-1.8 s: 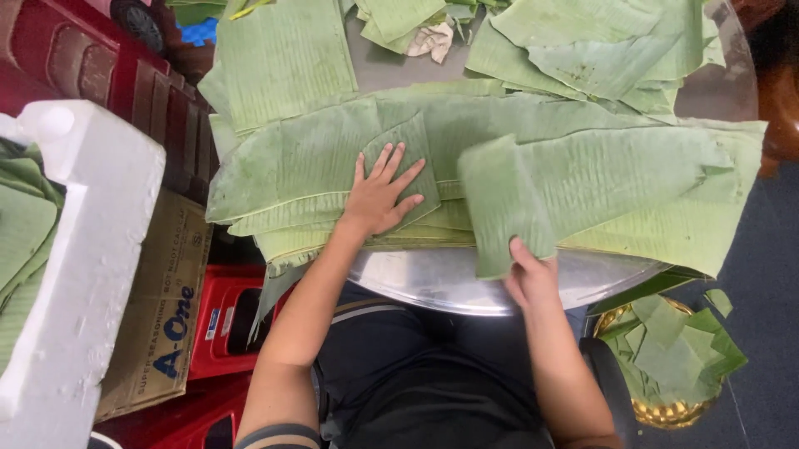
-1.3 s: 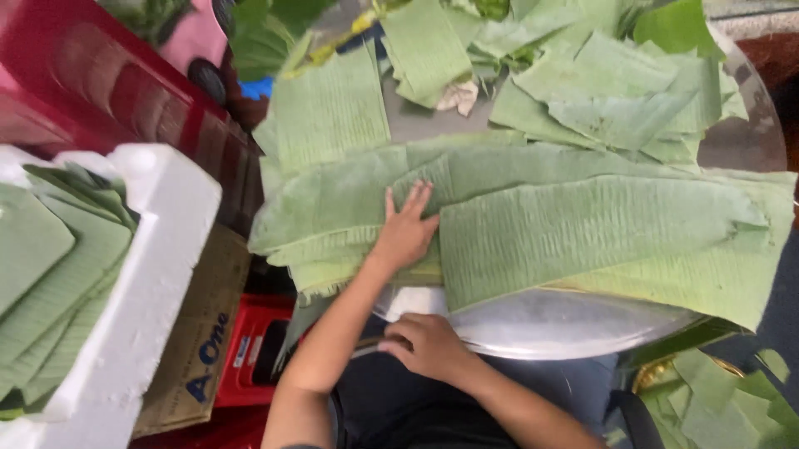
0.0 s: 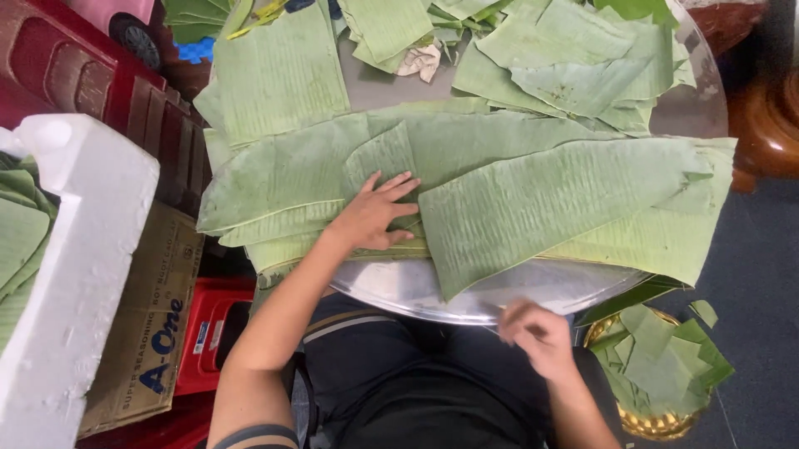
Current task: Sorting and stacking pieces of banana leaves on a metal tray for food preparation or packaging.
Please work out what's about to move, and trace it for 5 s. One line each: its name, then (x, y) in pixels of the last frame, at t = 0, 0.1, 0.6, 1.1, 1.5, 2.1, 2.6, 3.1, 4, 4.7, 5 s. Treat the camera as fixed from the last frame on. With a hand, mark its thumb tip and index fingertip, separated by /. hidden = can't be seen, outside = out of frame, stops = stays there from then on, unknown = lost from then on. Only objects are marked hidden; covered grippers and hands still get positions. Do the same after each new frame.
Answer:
long banana leaf section: (549, 206) (550, 204) (546, 186) (478, 168) (485, 163) (478, 164) (489, 172) (489, 172) (502, 184) (463, 183) (444, 180)
thin leaf fiber strip: (489, 307) (512, 348) (433, 296) (375, 265) (387, 272) (483, 309) hidden hidden hidden hidden hidden
left hand: (411, 237)/(416, 214) (399, 234)/(414, 200) (437, 204)/(449, 194) (360, 203)/(369, 173) (451, 235)/(472, 206) (447, 237)/(471, 206) (491, 210)/(480, 193) (570, 224)/(584, 200) (549, 225)/(559, 208) (555, 226)/(564, 199) (544, 223)/(555, 196)
right hand: (513, 332)/(508, 340) (534, 352)/(523, 360) (442, 319)/(436, 335) (369, 284)/(380, 267) (392, 281)/(398, 287) (497, 328)/(481, 319) (613, 383)/(605, 386) outside (588, 191)/(607, 199) (736, 143)/(766, 112) (560, 20)/(569, 28)

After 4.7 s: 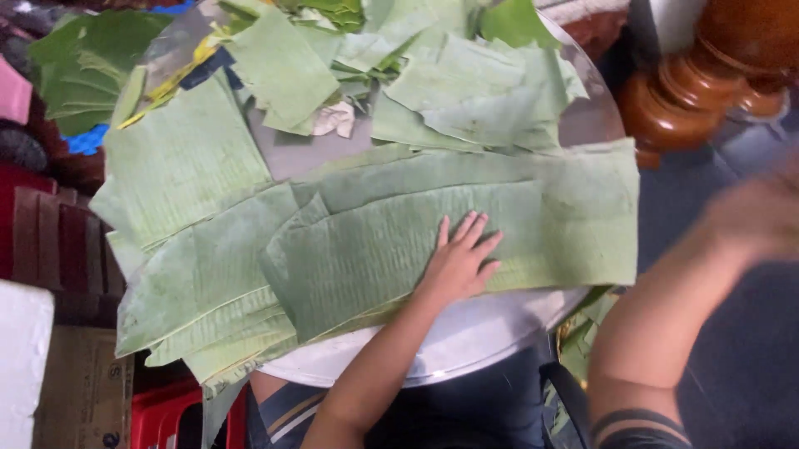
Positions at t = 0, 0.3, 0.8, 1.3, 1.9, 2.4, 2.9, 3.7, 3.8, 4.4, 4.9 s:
long banana leaf section: (399, 247) (381, 247) (401, 243) (419, 237) (421, 235) (490, 244) (402, 211) (384, 236) (385, 231) (326, 263) (320, 263)
stack of square banana leaf pieces: hidden hidden hidden (299, 276) (299, 276) (309, 302) (262, 328) stops
left hand: (499, 262)/(500, 233) (488, 261)/(492, 232) (489, 248)/(485, 245) (389, 321)/(388, 279) (394, 320)/(388, 284) (386, 315)/(383, 278) (266, 302)/(261, 247) (375, 305)/(384, 278) (376, 306)/(383, 280) (382, 311)/(368, 314) (386, 311)/(374, 284)
right hand: (631, 160)/(648, 131) (454, 72)/(464, 75) (566, 230)/(538, 232) (459, 241)/(471, 225) (444, 257)/(455, 237) (513, 256)/(540, 243) (407, 258)/(440, 233) (396, 271)/(409, 242) (391, 276)/(408, 243) (374, 276)/(352, 250) (367, 291)/(344, 252)

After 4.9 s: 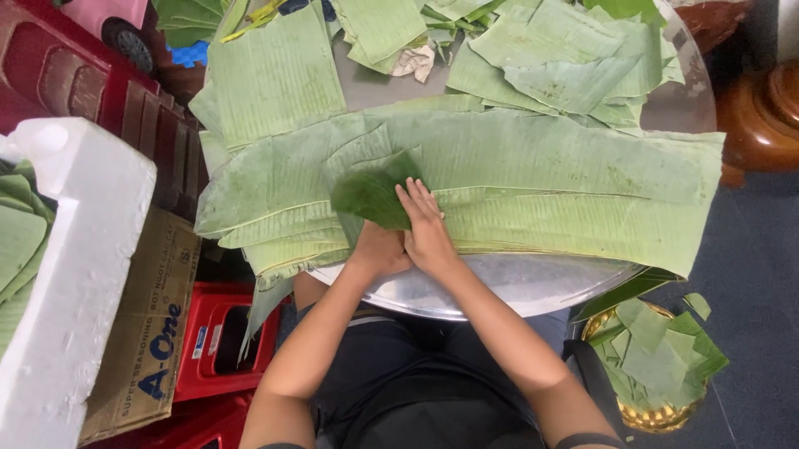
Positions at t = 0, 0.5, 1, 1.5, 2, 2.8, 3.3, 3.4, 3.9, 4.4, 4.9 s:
long banana leaf section: (377, 191) (503, 188) (550, 219) (460, 173) (398, 190) (397, 196) (397, 196) (397, 196) (393, 198) (377, 202) (371, 187)
stack of square banana leaf pieces: (350, 160) (381, 181) (388, 191) (377, 192) (386, 190) (380, 190) (380, 190) (380, 190) (378, 192) (373, 193) (366, 180)
left hand: (427, 250)/(421, 223) (429, 229)/(429, 195) (423, 214)/(423, 185) (382, 185)/(392, 172) (403, 188)/(403, 167) (443, 208)/(458, 187) (445, 214)/(461, 194) (445, 214)/(463, 194) (426, 191)/(432, 162) (343, 202)/(324, 183) (334, 193)/(290, 159)
right hand: (412, 230)/(399, 186) (531, 197)/(539, 184) (572, 229)/(579, 224) (479, 181)/(516, 187) (384, 277)/(381, 266) (424, 279)/(423, 275) (404, 262)/(407, 261) (420, 260)/(422, 258) (587, 249)/(576, 231) (394, 182)/(418, 148) (399, 166)/(403, 153)

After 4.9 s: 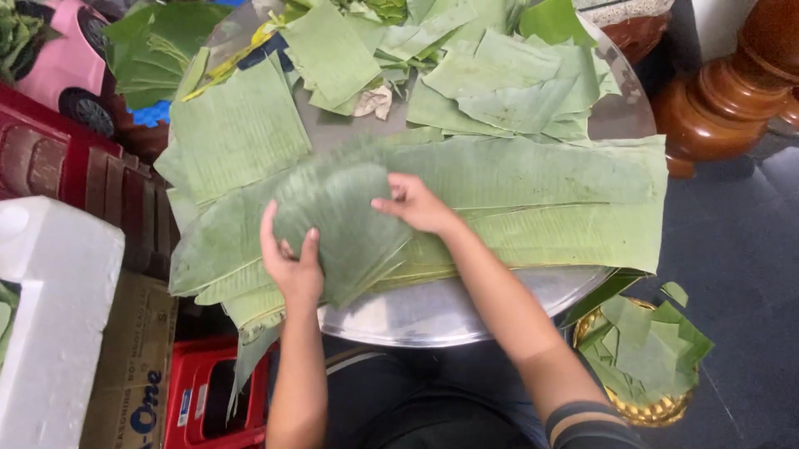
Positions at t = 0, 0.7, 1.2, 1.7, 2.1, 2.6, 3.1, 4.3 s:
long banana leaf section: (350, 224) (518, 99) stops
stack of square banana leaf pieces: (343, 218) (513, 102) stops
long narrow banana leaf: (456, 172) (456, 172) (340, 224) (373, 209) (388, 205) (512, 211) (494, 190) (446, 205)
small torn banana leaf piece: hidden hidden hidden hidden (326, 262) (345, 245) (338, 238) (318, 247)
left hand: (313, 234)/(266, 208) (312, 240)/(301, 223) (372, 247)/(371, 244) (383, 274)/(380, 248) (387, 276)/(376, 255) (371, 265)/(365, 231) (344, 297)/(375, 261) (383, 268)/(377, 252)
right hand: (374, 200)/(376, 187) (492, 190)/(497, 192) (390, 233)/(384, 223) (414, 213)/(410, 209) (407, 221)/(403, 212) (551, 234)/(548, 231) (492, 224)/(506, 206) (414, 226)/(432, 200)

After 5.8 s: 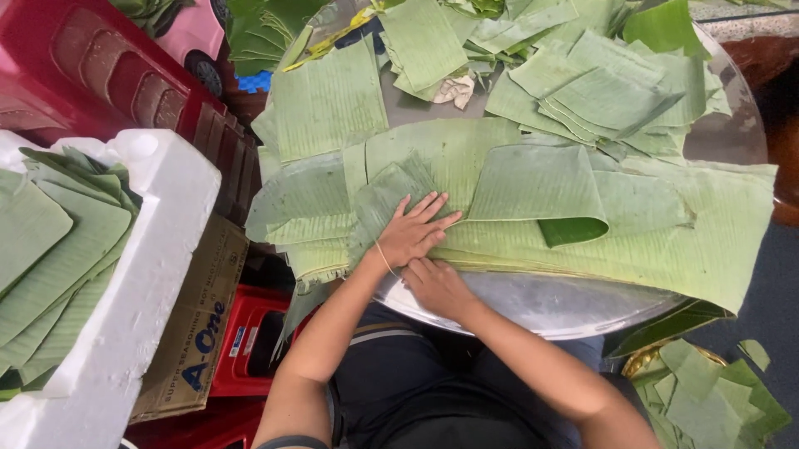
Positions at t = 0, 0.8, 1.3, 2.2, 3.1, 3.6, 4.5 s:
long narrow banana leaf: (556, 187) (556, 187) (556, 187) (560, 212) (565, 218) (476, 183) (506, 188)
thin leaf fiber strip: (388, 262) (430, 262) (500, 238) (481, 294) (506, 293) hidden hidden
left hand: (445, 235)/(461, 215) (443, 226)/(461, 216) (448, 274)/(461, 216) (504, 216)/(484, 171) (509, 202)/(512, 194) (379, 172)/(383, 168) (453, 251)/(473, 227)
right hand: (402, 277)/(408, 276) (437, 274)/(447, 275) (501, 253)/(509, 257) (473, 320)/(471, 327) (503, 317)/(504, 294) (413, 248)/(424, 268) (375, 285)/(384, 296)

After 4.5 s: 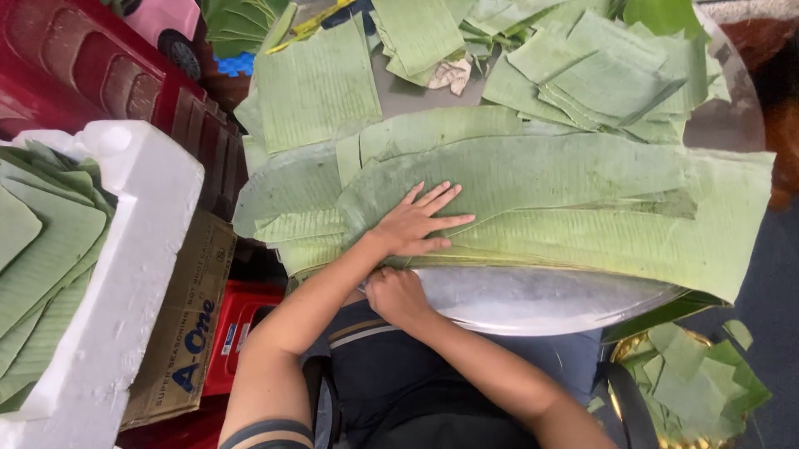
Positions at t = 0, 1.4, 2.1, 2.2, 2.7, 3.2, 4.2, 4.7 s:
long narrow banana leaf: (506, 177) (493, 181) (483, 152) (484, 149) (484, 149) (480, 141) (519, 132) (471, 159)
left hand: (453, 243)/(473, 218) (367, 252)/(356, 202) (361, 238)/(375, 221) (362, 238)/(379, 211) (415, 218)/(417, 198) (412, 214)/(417, 206) (417, 188)/(428, 189) (411, 176)/(389, 131)
right hand: (372, 279)/(381, 290) (486, 242)/(491, 233) (518, 165)/(523, 172) (515, 160)/(523, 165) (500, 171)/(495, 199) (471, 160)/(478, 166) (507, 174)/(533, 168) (439, 198)/(450, 195)

